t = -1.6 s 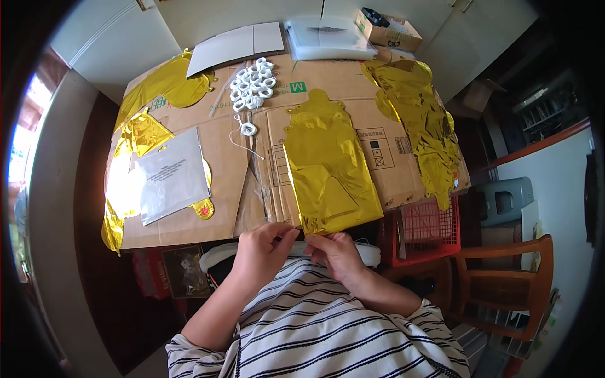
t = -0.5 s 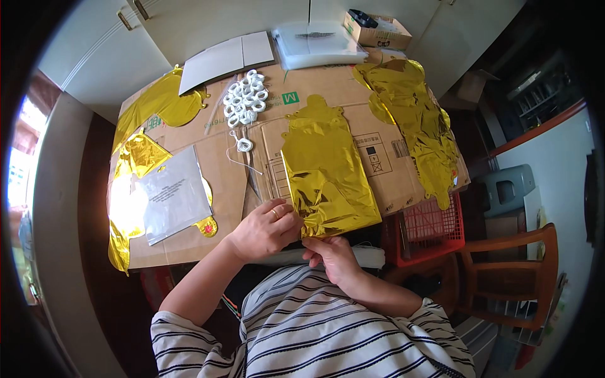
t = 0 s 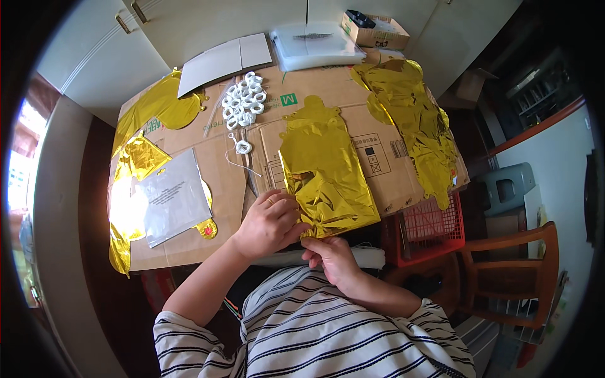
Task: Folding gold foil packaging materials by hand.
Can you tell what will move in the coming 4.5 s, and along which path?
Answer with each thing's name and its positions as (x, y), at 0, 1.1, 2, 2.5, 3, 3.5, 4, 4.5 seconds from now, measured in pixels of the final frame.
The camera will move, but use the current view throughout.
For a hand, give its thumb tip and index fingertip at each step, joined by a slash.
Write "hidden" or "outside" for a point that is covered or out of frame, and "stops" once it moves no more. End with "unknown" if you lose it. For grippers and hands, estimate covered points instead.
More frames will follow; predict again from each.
left hand: (302, 227)/(300, 214) (299, 220)/(297, 190) (300, 224)/(297, 187) (302, 225)/(295, 188) (301, 231)/(291, 187) (300, 232)/(289, 184) (300, 233)/(288, 182) (299, 226)/(295, 182)
right hand: (305, 237)/(302, 241) (306, 237)/(301, 246) (303, 236)/(297, 243) (333, 219)/(333, 193) (330, 222)/(331, 190) (305, 229)/(305, 195) (328, 227)/(333, 186) (331, 225)/(339, 183)

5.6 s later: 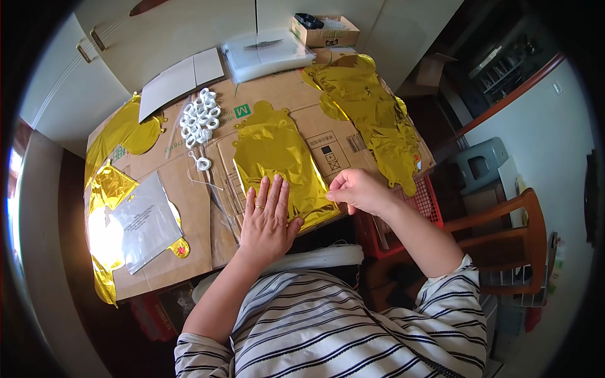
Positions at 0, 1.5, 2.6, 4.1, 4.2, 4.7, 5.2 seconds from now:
right hand: (326, 194)/(332, 191) (330, 193)/(335, 200) (334, 212)/(340, 213) (314, 172)/(320, 177) (313, 173)/(320, 176) (316, 170)/(321, 177) (314, 164)/(319, 168)

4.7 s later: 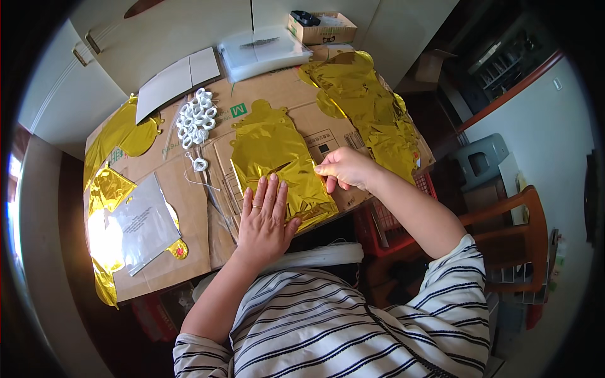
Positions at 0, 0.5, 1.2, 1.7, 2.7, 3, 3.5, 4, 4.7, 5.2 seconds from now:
left hand: (296, 219)/(282, 183) (296, 220)/(292, 186) (296, 220)/(288, 185) (295, 221)/(288, 186) (284, 211)/(279, 187) (317, 216)/(328, 201) (307, 195)/(317, 177) (309, 196)/(315, 170) (287, 230)/(282, 195) (288, 229)/(287, 198)
right hand: (314, 169)/(319, 175) (312, 163)/(317, 167) (316, 211)/(316, 174) (324, 207)/(319, 175) (332, 233)/(330, 210) (332, 234)/(329, 210) (331, 234)/(329, 210) (335, 228)/(331, 210) (334, 215)/(337, 192) (330, 212)/(329, 199)

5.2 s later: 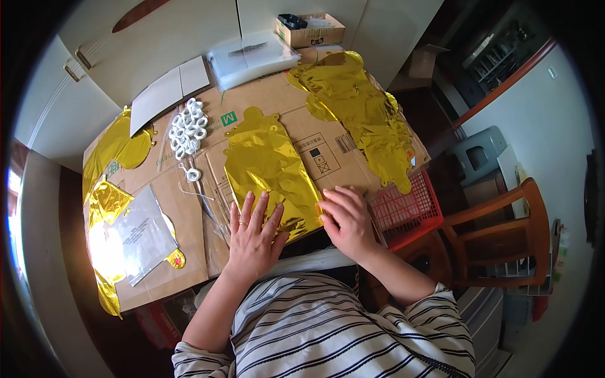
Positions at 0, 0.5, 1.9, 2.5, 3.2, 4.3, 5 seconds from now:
folded gold foil balloon: (269, 175) (271, 174) (268, 173) (270, 178) (271, 175) (267, 178) (266, 189)
left hand: (284, 234)/(280, 204) (279, 238)/(274, 205) (308, 224)/(310, 184) (293, 173)/(298, 136) (264, 237)/(257, 198) (263, 249)/(242, 228) (255, 263)/(267, 262)
right hand: (324, 216)/(323, 203) (325, 223)/(321, 205) (296, 230)/(291, 191) (292, 229)/(287, 189) (296, 227)/(290, 188) (300, 225)/(292, 187) (304, 237)/(291, 199)

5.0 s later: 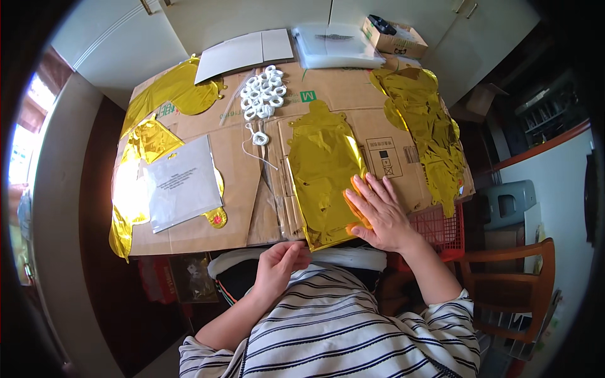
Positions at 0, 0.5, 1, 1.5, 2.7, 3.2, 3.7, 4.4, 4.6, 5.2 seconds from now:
left hand: (295, 243)/(304, 245) (306, 241)/(314, 245) (311, 237)/(321, 243) (313, 238)/(319, 244) (317, 242)/(323, 244) (325, 248)/(330, 241) (326, 250)/(329, 241) (326, 252)/(328, 243) (326, 247)/(328, 244) (322, 240)/(327, 244)
right hand: (350, 230)/(348, 191) (338, 249)/(331, 238) (340, 248)/(335, 244) (339, 250)/(333, 245) (338, 260)/(331, 251) (344, 251)/(337, 242) (343, 252)/(337, 243) (341, 257)/(334, 247) stops

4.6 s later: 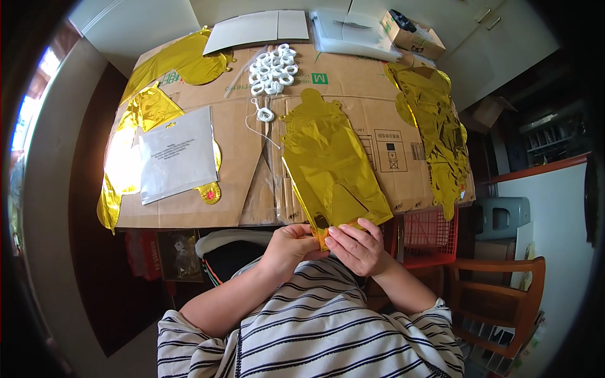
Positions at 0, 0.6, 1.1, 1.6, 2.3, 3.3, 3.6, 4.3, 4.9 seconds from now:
folded gold foil balloon: (329, 165) (333, 166) (334, 167) (339, 160) (345, 153) (335, 156) (336, 158) (331, 184) (333, 185)
left hand: (322, 236)/(323, 233) (318, 227)/(323, 232) (308, 216)/(319, 227) (314, 218)/(321, 219) (293, 186)/(297, 167) (305, 226)/(293, 222) (299, 226)/(288, 209) (295, 237)/(285, 221) (297, 237)/(287, 213)
right hand: (335, 247)/(329, 240) (333, 250)/(327, 240) (332, 250)/(325, 241) (331, 242)/(326, 234) (325, 231)/(319, 221) (361, 224)/(356, 204) (384, 220)/(384, 221) (364, 237)/(356, 242) (363, 232)/(351, 227)

